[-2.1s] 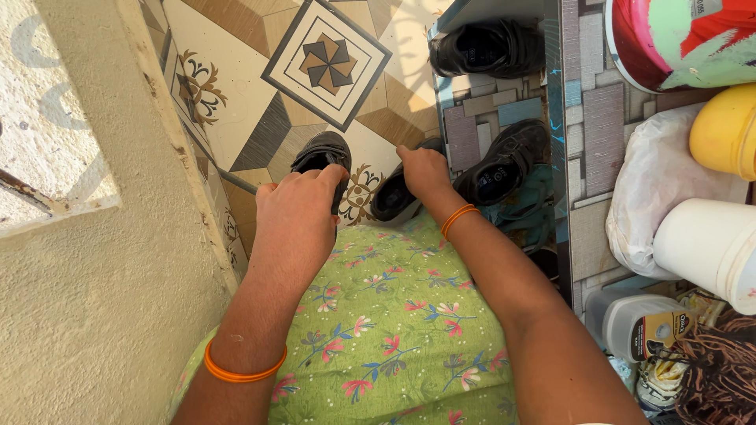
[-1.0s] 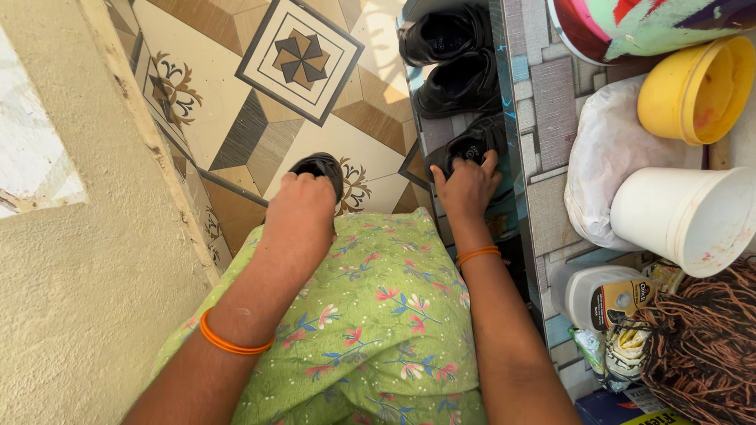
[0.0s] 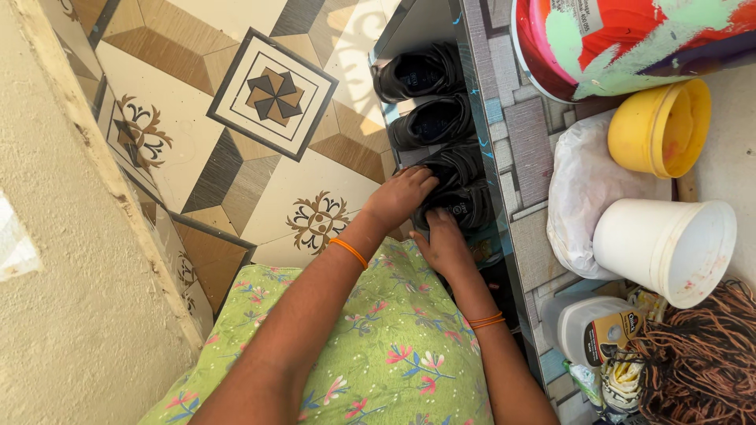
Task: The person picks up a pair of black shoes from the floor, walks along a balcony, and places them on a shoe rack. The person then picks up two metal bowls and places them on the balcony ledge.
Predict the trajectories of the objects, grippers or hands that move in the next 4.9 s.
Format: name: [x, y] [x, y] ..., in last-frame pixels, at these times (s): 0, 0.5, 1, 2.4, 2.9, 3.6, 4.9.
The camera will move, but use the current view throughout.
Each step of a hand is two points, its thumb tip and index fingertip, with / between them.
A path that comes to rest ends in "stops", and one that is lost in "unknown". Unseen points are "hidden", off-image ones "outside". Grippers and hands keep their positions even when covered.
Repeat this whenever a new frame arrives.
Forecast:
black shoe: [458, 208] [430, 200] hidden hidden hidden hidden hidden
left hand: [419, 194]/[434, 179] [434, 120]/[458, 66] [432, 137]/[462, 82] unknown
right hand: [412, 230]/[425, 207] [456, 155]/[465, 124] [469, 140]/[472, 100] unknown

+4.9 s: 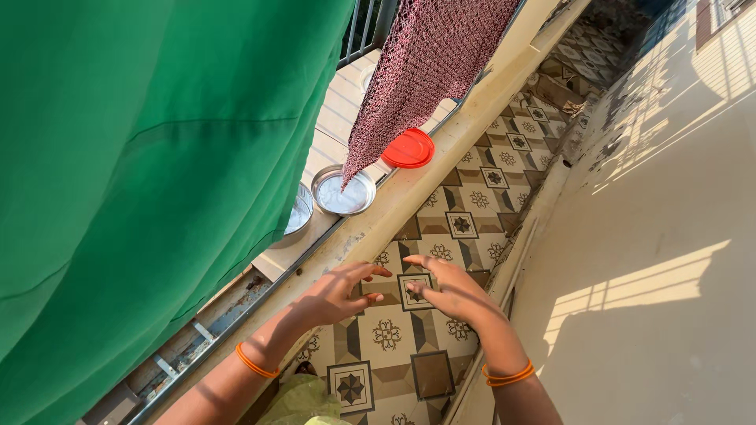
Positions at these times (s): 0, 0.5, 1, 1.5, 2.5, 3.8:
deep steel bowl: [293, 213] [293, 213] [281, 202] [301, 260] [319, 251] [318, 249]
shallow steel lid: [344, 190] [344, 190] [347, 185] [385, 184] [331, 220] [326, 228]
left hand: [382, 304]/[388, 278] [402, 213]/[404, 198] [320, 222]/[302, 222] [338, 295]/[320, 300] [352, 280]/[329, 279] [367, 259]/[311, 243]
right hand: [411, 288]/[411, 261] [413, 193]/[405, 175] [385, 192]/[373, 190] [415, 179]/[402, 166] [353, 192]/[343, 191] [354, 266]/[317, 199]

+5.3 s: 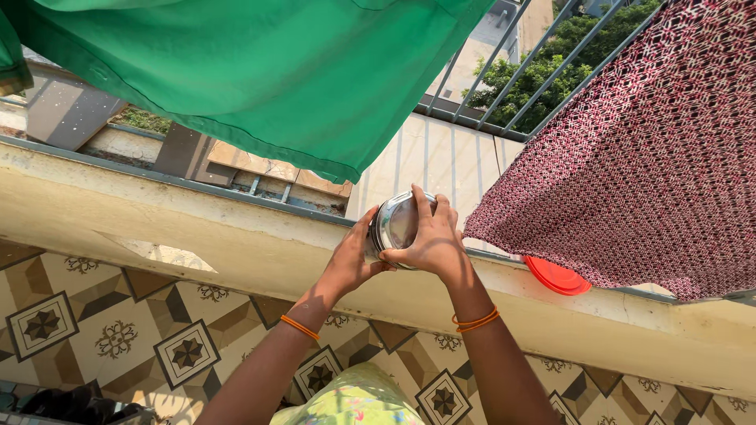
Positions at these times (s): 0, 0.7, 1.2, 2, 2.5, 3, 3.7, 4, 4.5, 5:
deep steel bowl: [387, 234] [354, 249] [262, 271] [394, 226] [418, 214] stops
shallow steel lid: [408, 226] [465, 236] [367, 244] [475, 237] [482, 233] [481, 241] [473, 239] stops
white tub with green label: hidden hidden [142, 85] [142, 85] [142, 85] [142, 85] [142, 85] [142, 85] [102, 58] [58, 277]
left hand: [393, 268]/[375, 206] [332, 293]/[313, 278] [246, 328]/[220, 320] [387, 265]/[371, 241] [412, 252]/[397, 230] [394, 259]/[381, 214] [167, 260]/[164, 232] [87, 310]/[84, 285] [42, 366]/[38, 343] outside
right hand: [388, 258]/[419, 184] [509, 242]/[460, 204] [395, 241]/[372, 205] [446, 246]/[483, 207] [498, 232]/[488, 228] [464, 257]/[476, 257] [189, 279]/[192, 247] [133, 141]/[120, 87] [118, 127]/[118, 118] [67, 372]/[43, 360]

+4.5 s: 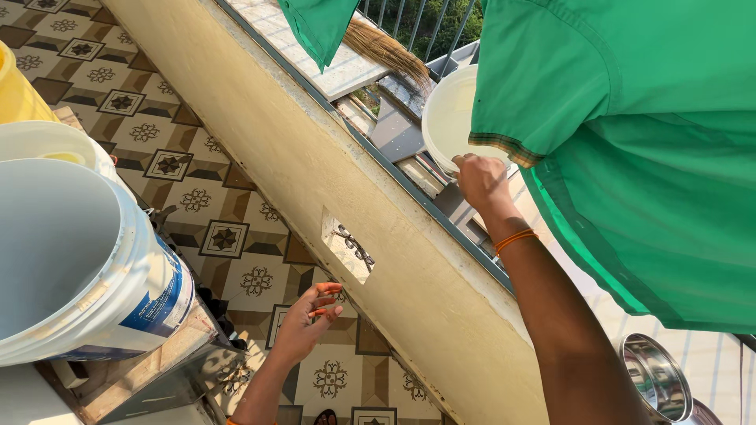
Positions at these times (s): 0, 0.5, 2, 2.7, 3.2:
white tub with green label: [464, 122] [383, 253] [470, 175] hidden hidden
left hand: [341, 306]/[340, 287] [348, 294]/[326, 241] [468, 141]/[450, 122] [517, 196]/[507, 180] [533, 309]/[528, 257]
right hand: [460, 173]/[459, 166] [380, 330]/[367, 309] [624, 350]/[616, 328] [629, 317]/[648, 304] [551, 376]/[548, 352]

